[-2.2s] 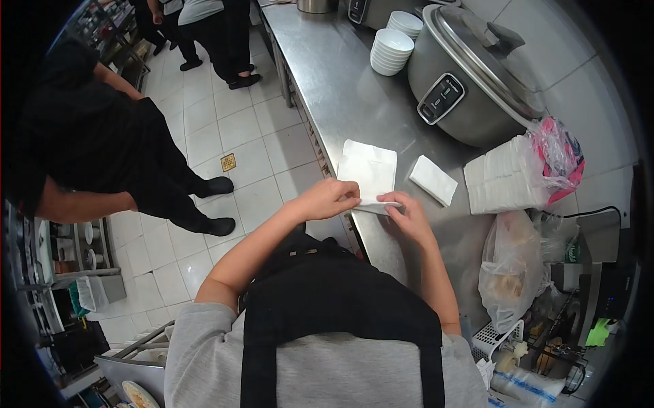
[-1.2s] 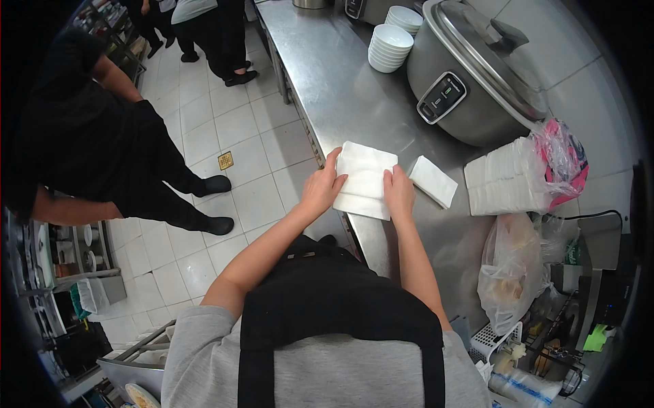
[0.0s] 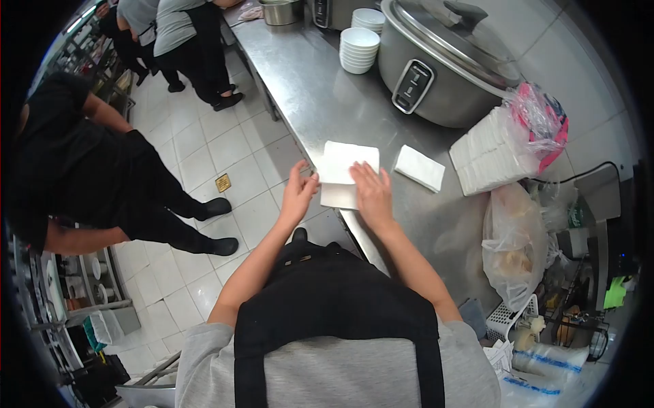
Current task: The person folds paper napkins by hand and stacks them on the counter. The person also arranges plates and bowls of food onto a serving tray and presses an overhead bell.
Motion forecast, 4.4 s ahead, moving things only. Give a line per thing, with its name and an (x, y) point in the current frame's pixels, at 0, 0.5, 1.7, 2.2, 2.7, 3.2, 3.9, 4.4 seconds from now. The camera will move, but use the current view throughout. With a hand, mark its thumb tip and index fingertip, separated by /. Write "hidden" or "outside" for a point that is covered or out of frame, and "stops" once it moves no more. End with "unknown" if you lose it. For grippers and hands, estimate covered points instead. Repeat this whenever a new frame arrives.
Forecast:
white paper napkin: (347, 166) (355, 179) (425, 167) stops
left hand: (318, 176)/(305, 161) (339, 182)/(320, 146) (415, 149)/(405, 130) (359, 201)/(367, 182) (336, 195)/(332, 193) (331, 187)/(336, 183) (333, 175)/(322, 151) (332, 172)/(320, 144)
right hand: (360, 183)/(352, 167) (360, 190)/(359, 182) (445, 164)/(451, 159) (411, 189)/(416, 171) (374, 195)/(374, 193) (372, 187)/(369, 183) (367, 161)/(373, 162) (366, 156)/(373, 158)

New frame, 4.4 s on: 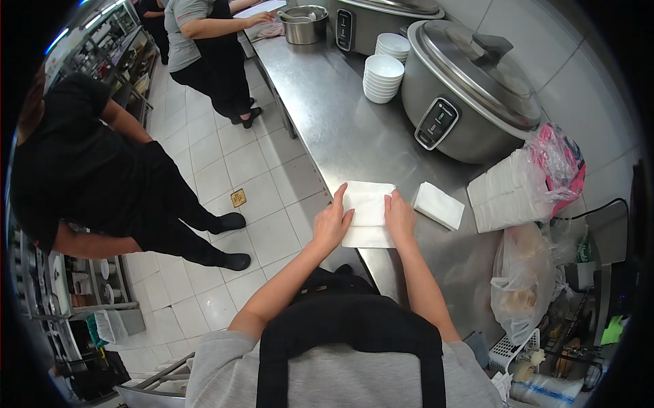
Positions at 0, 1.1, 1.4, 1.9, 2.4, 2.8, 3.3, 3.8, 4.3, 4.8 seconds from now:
white paper napkin: (367, 207) (369, 208) (355, 217) (444, 198) (442, 205) stops
left hand: (352, 210)/(342, 181) (345, 230)/(340, 203) (343, 214)/(335, 196) (430, 189)/(427, 163) (432, 184)/(419, 168) (435, 201)/(437, 177) (431, 210)/(434, 182) (418, 220)/(444, 183) (419, 216)/(445, 183) (433, 211)/(443, 180)
right hand: (386, 193)/(393, 195) (392, 223)/(391, 213) (384, 236)/(383, 226) (460, 205)/(474, 194) (473, 203)/(469, 198) (454, 198)/(463, 183) (433, 200)/(441, 181) (446, 234)/(452, 184) (448, 231)/(449, 185) (445, 203)/(457, 178)

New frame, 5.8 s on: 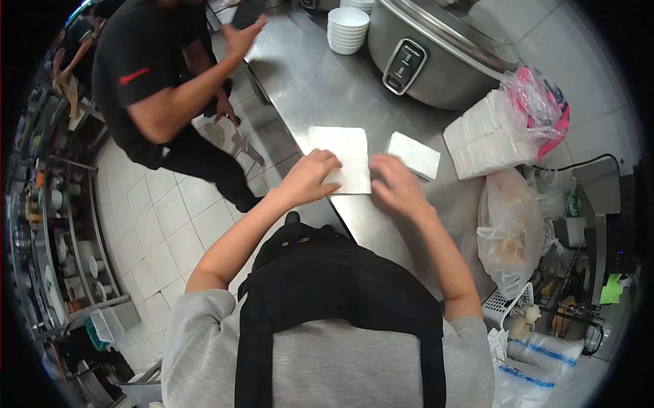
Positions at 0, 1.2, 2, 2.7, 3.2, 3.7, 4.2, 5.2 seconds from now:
white paper napkin: (342, 157) (346, 174) (340, 171) (359, 169) (367, 188) (362, 189) (386, 184) (418, 154)
left hand: (335, 184)/(341, 163) (327, 176)/(332, 175) (319, 173)/(311, 150) (360, 179)/(354, 147) (366, 208)/(377, 176) (343, 184)/(344, 152) (380, 180)/(387, 147) (410, 135)/(401, 118)
right hand: (380, 177)/(380, 156) (370, 193)/(370, 182) (363, 158)/(368, 160) (371, 159)/(378, 157) (363, 224)/(373, 195) (381, 195)/(387, 176) (399, 186)/(405, 181) (439, 153)/(446, 148)

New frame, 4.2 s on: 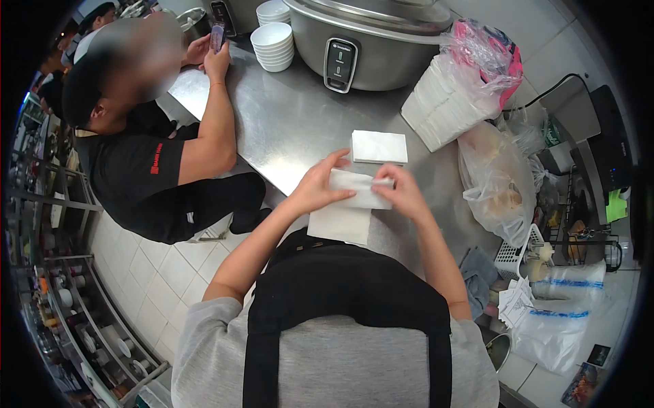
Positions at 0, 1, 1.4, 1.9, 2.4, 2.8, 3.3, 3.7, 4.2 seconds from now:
white paper napkin: (360, 190) (382, 145) (384, 143) (386, 141) stops
white paper napkin: (340, 219) (340, 219) (340, 219) (340, 219) (343, 204) (351, 192) (351, 195) (353, 201) (352, 194)
left hand: (352, 189)/(349, 154) (368, 130)/(354, 116) (381, 142)/(379, 118) (387, 144)/(386, 119) (330, 228)/(336, 209) (336, 220)/(336, 214) (338, 206)/(342, 197) (332, 215)/(333, 208) (334, 197)/(320, 167)
right hand: (374, 185)/(377, 178) (402, 136)/(408, 127) (384, 137)/(387, 120) (386, 136)/(393, 116) (357, 236)/(354, 219) (370, 226)/(368, 208) (374, 209)/(369, 190) (374, 203)/(373, 197) (372, 179)/(379, 184)

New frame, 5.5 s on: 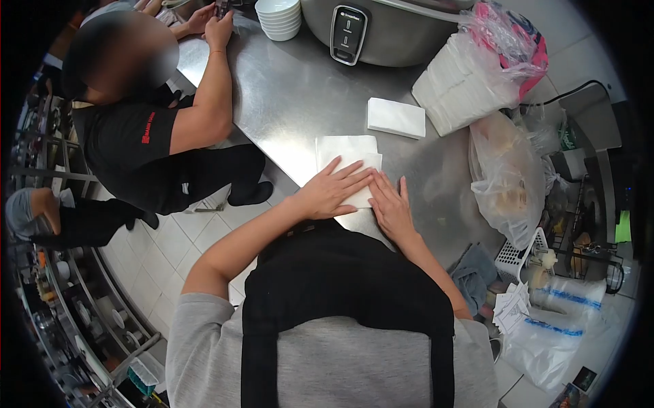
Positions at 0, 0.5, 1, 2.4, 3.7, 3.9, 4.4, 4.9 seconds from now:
white paper napkin: (360, 166) (335, 174) (402, 108) (400, 116) stops
left hand: (355, 204)/(368, 170) (316, 166)/(318, 156) (384, 104)/(379, 92) (386, 132)/(400, 88) (355, 143)/(361, 119) (327, 202)/(336, 184) (323, 198)/(324, 193) (327, 200)/(330, 190)
right hand: (370, 198)/(371, 175) (371, 184)/(366, 174) (424, 115)/(434, 101) (404, 135)/(410, 92) (369, 191)/(369, 177) (357, 207)/(355, 196) (352, 206)/(352, 198) (354, 196)/(352, 190)

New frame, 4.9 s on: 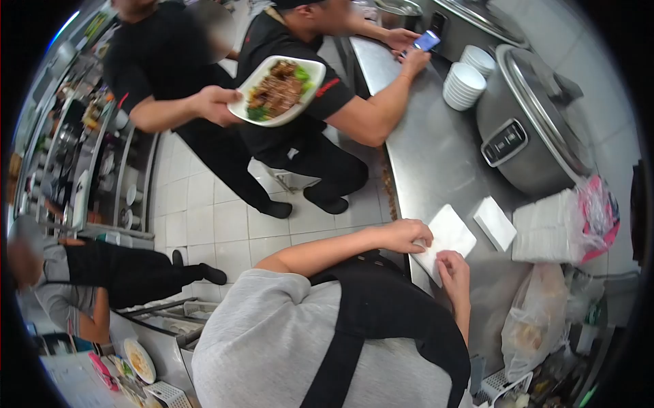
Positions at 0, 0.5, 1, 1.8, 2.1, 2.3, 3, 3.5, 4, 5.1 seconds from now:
pile of unfolded white napkins: (445, 242) (448, 277) (477, 259) stops
square white bowl of meat and broccoli: (277, 91) (277, 91) (277, 91) (454, 192) (461, 309) (433, 379) (279, 398) (252, 404) outside (167, 362)
left hand: (420, 250)/(426, 245) (421, 283)/(437, 273) (430, 244)/(435, 237) (432, 190)/(441, 185) (449, 281)/(463, 279) (446, 312)/(455, 317) (295, 372)/(307, 382) (264, 382)/(278, 391) (260, 384)/(270, 391) (164, 363)/(172, 371)
right hand: (439, 261)/(440, 256) (448, 288)/(450, 284) (468, 243)/(468, 239) (448, 322)/(454, 318) (386, 371)/(392, 371) (305, 402)/(310, 403) (127, 372)/(125, 372) (137, 383)/(134, 385) (140, 391)/(137, 393) (124, 359)/(118, 362)

